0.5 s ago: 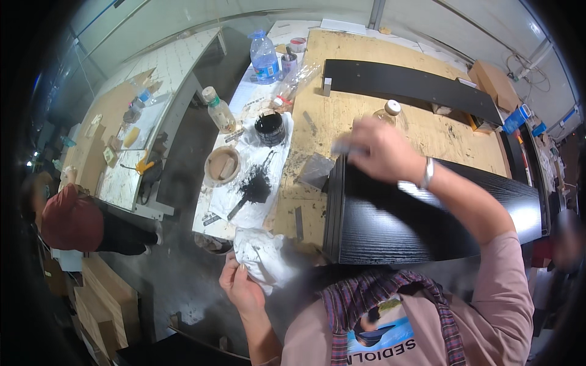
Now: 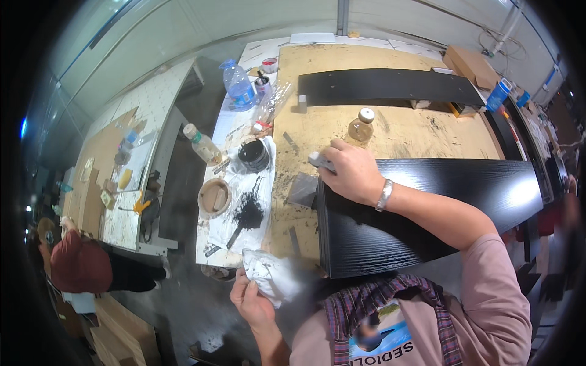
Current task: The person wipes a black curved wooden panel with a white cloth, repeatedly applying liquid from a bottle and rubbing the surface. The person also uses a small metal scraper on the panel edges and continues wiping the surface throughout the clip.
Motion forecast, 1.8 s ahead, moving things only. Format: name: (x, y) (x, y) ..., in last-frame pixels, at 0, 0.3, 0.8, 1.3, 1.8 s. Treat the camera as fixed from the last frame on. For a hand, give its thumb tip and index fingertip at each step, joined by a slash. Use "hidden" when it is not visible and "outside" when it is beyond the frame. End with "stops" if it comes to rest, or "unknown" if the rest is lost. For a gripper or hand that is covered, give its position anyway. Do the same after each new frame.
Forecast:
white cloth: (273, 275) (270, 273) (246, 258) (344, 165) (475, 177)
small gray scraper block: (320, 161) (378, 152) (471, 155) (494, 156) (507, 158)
left hand: (254, 284)/(258, 277) (253, 280)/(259, 268) (204, 255)/(205, 240) (339, 165)/(341, 153) (484, 193)/(483, 169)
right hand: (324, 167)/(332, 166) (378, 157)/(381, 154) (472, 157)/(474, 162) (495, 159)/(496, 162) (509, 161)/(509, 162)

